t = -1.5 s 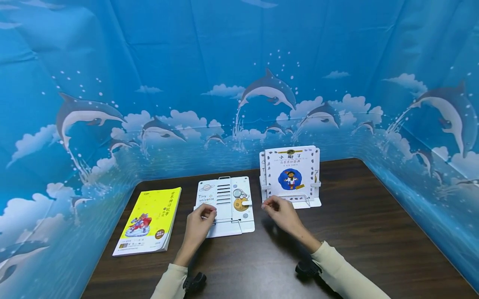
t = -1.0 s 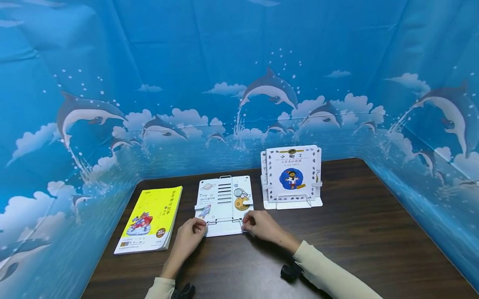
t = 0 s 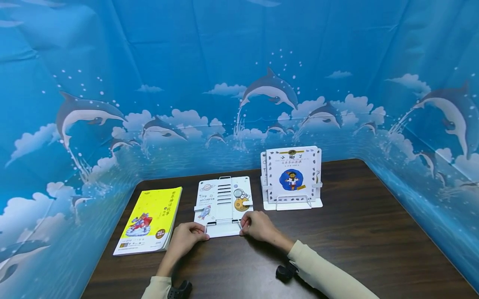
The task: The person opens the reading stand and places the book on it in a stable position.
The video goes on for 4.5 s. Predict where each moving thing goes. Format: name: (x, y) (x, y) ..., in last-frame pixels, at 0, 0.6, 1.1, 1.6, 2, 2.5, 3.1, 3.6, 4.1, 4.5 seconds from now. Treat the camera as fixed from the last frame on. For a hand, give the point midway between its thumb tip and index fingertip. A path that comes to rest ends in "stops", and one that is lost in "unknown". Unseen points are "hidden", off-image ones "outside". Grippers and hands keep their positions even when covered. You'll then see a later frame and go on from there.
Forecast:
left hand: (201, 235) (200, 234) (191, 221) (187, 202) (187, 201) (185, 198) (185, 195) (185, 195) (183, 193) (182, 187)
right hand: (236, 231) (236, 230) (243, 212) (244, 203) (242, 202) (240, 201) (244, 191) (242, 191) (242, 193) (238, 202)

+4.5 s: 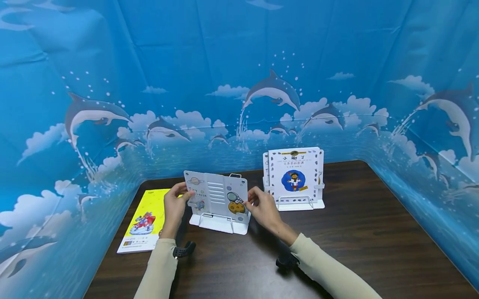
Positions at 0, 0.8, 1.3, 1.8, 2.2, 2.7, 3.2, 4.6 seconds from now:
white reading stand with space cartoons: (218, 203) (214, 204) (210, 201) (209, 200) (208, 199) (207, 197) (207, 200) (219, 194)
left hand: (185, 186) (190, 173) (193, 168) (188, 182) (196, 201) (196, 203) (188, 203) (184, 186)
right hand: (240, 202) (209, 220) (198, 219) (200, 218) (200, 218) (203, 209) (215, 171) (230, 160)

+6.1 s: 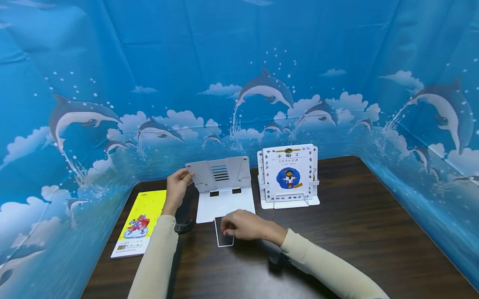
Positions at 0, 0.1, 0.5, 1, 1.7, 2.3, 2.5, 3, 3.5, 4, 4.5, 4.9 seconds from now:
left hand: (188, 171) (188, 171) (188, 172) (188, 172) (188, 172) (188, 174) (188, 174) (187, 178) (187, 182) (188, 183) (184, 182) (183, 182)
right hand: (218, 232) (219, 239) (221, 246) (222, 246) (218, 204) (227, 204) (227, 204) (228, 204) (227, 204) (231, 200) (244, 174) (239, 174)

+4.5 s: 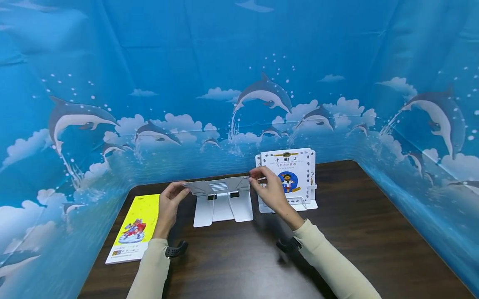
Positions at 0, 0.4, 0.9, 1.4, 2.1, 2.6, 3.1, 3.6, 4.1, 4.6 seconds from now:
white reading stand with space cartoons: (221, 196) (221, 196) (219, 197) (216, 198) (223, 202) (227, 202) (226, 205) stops
left hand: (182, 186) (181, 186) (180, 192) (186, 203) (224, 216) (241, 211) (230, 207) (212, 184) (206, 174) (206, 177)
right hand: (243, 178) (238, 178) (237, 172) (234, 164) (221, 159) (211, 162) (215, 163) (230, 176) (235, 200) (235, 203)

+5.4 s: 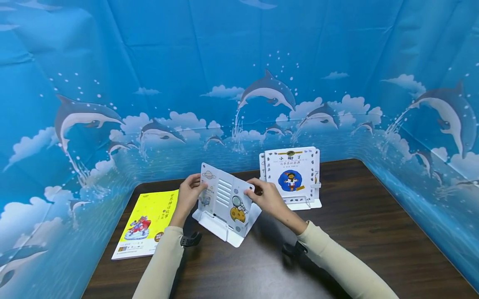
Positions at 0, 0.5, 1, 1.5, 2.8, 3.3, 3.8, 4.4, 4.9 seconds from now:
white reading stand with space cartoons: (225, 204) (224, 196) (225, 188) stops
yellow book: (147, 223) (147, 223) (147, 223) (147, 223) (147, 223) (147, 223) (150, 223) (154, 223) (156, 220)
left hand: (198, 179) (193, 179) (193, 177) (193, 176) (166, 196) (136, 212) (126, 229) (132, 229) (132, 224)
right hand: (238, 189) (240, 170) (242, 158) (243, 158) (216, 206) (190, 223) (175, 227) (172, 227) (177, 225)

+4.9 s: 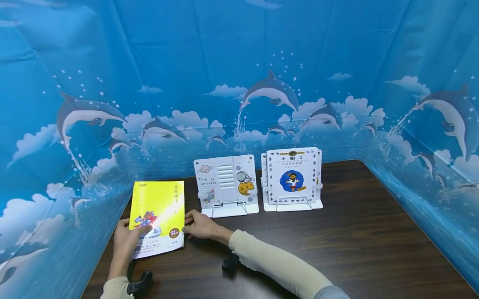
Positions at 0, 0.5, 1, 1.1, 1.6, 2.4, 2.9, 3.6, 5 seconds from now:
yellow book: (157, 218) (162, 209) (171, 195) (173, 192) (190, 178) (214, 162) (221, 161) (223, 168) hidden
left hand: (133, 223) (137, 212) (143, 198) (146, 196) (166, 184) (191, 170) (198, 167) (199, 175) unknown
right hand: (178, 224) (180, 222) (192, 207) (195, 203) (214, 189) (237, 172) (242, 169) (243, 177) unknown

